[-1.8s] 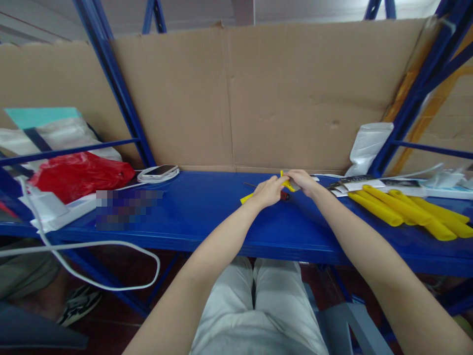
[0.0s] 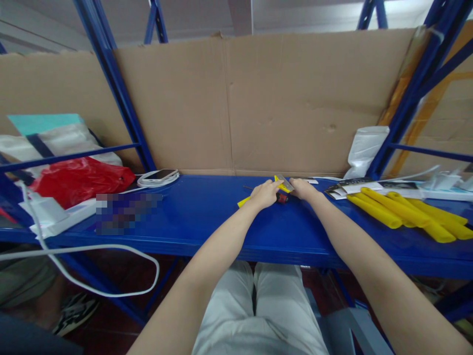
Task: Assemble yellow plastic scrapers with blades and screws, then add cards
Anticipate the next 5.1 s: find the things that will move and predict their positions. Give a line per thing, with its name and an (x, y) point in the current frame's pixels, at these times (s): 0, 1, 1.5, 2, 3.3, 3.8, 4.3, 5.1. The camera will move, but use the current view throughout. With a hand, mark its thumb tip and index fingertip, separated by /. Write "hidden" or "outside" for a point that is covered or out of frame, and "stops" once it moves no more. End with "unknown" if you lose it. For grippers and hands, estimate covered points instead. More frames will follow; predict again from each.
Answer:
small yellow clamp plate: hidden hidden (295, 174) (298, 171) (283, 180) stops
right hand: (292, 191)/(290, 185) (290, 189)/(288, 186) (293, 175)/(296, 178) (298, 169)/(296, 170) (282, 176)/(284, 178) (281, 175)/(281, 177) (280, 175)/(282, 177) (277, 178)/(282, 179)

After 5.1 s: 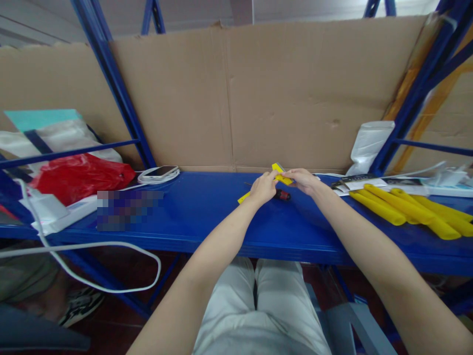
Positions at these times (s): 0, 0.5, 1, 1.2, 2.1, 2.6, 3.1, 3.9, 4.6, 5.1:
small yellow clamp plate: (282, 175) (281, 174) (287, 178) (289, 179) stops
left hand: (275, 181)/(280, 175) (274, 181)/(278, 175) (279, 185)/(285, 178) (281, 186)/(287, 179) stops
right hand: (279, 174)/(284, 176) (282, 177)/(284, 178) (283, 175)/(282, 177) (283, 175)/(281, 176) (283, 176)/(282, 177) (317, 179)/(312, 176) (311, 186)/(306, 181) (308, 188)/(307, 190) (285, 176)/(286, 177) (286, 173)/(285, 169)

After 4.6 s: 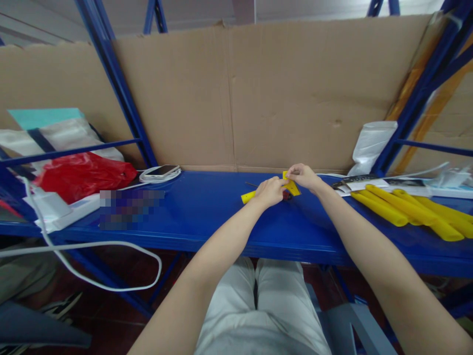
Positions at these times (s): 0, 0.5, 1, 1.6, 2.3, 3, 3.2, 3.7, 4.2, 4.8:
small yellow clamp plate: (292, 184) (292, 182) (287, 179) (284, 178) (281, 177) (286, 181) (286, 181) (286, 181) (286, 178) (274, 168)
left hand: (284, 188)/(289, 184) (284, 186)/(288, 180) (280, 185)/(280, 171) (277, 184)/(277, 172) (274, 186)/(275, 172) (275, 189)/(279, 175) (275, 189)/(279, 175) (275, 189)/(279, 176) (277, 187)/(281, 173) (277, 181)/(277, 179)
right hand: (286, 176)/(287, 177) (287, 173)/(286, 169) (284, 178)/(283, 180) (280, 176)/(281, 180) (277, 173)/(280, 182) (315, 184)/(309, 178) (312, 185)/(306, 178) (310, 185)/(308, 185) (308, 184)/(305, 186) (284, 172)/(283, 175)

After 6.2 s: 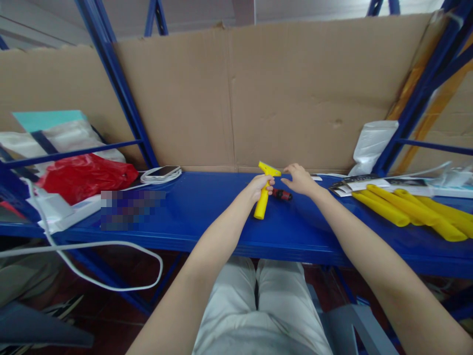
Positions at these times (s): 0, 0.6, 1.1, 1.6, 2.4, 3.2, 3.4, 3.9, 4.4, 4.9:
small yellow clamp plate: (271, 170) (259, 172) (260, 175) stops
red and black screwdriver: (279, 194) (277, 179) (296, 166) (297, 165) (297, 164) (298, 164) (297, 166) (293, 164) (296, 166) (297, 167)
left hand: (273, 180)/(273, 177) (265, 181)/(264, 177) (264, 184)/(264, 180) stops
right hand: (280, 178)/(281, 174) (284, 175)/(285, 177) (308, 148)/(310, 154) (311, 145)/(310, 151) (312, 145)/(315, 153) (311, 155)/(312, 151) (308, 152)/(312, 151) (309, 146)/(312, 154) (313, 144)/(314, 153) (312, 148)/(320, 158)

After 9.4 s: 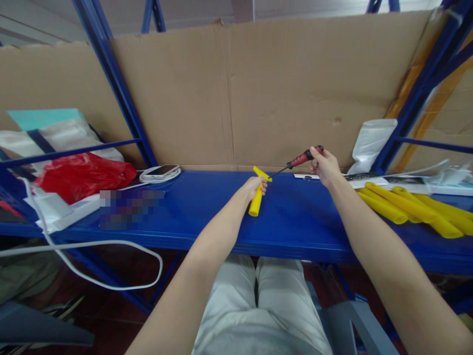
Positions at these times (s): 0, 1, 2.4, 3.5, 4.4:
red and black screwdriver: (299, 161) (304, 162) (305, 160) (287, 181) (286, 182)
right hand: (309, 145)/(315, 153) (315, 146)/(322, 154) (319, 143)/(321, 152) (290, 188)/(291, 182) (306, 169)/(301, 164)

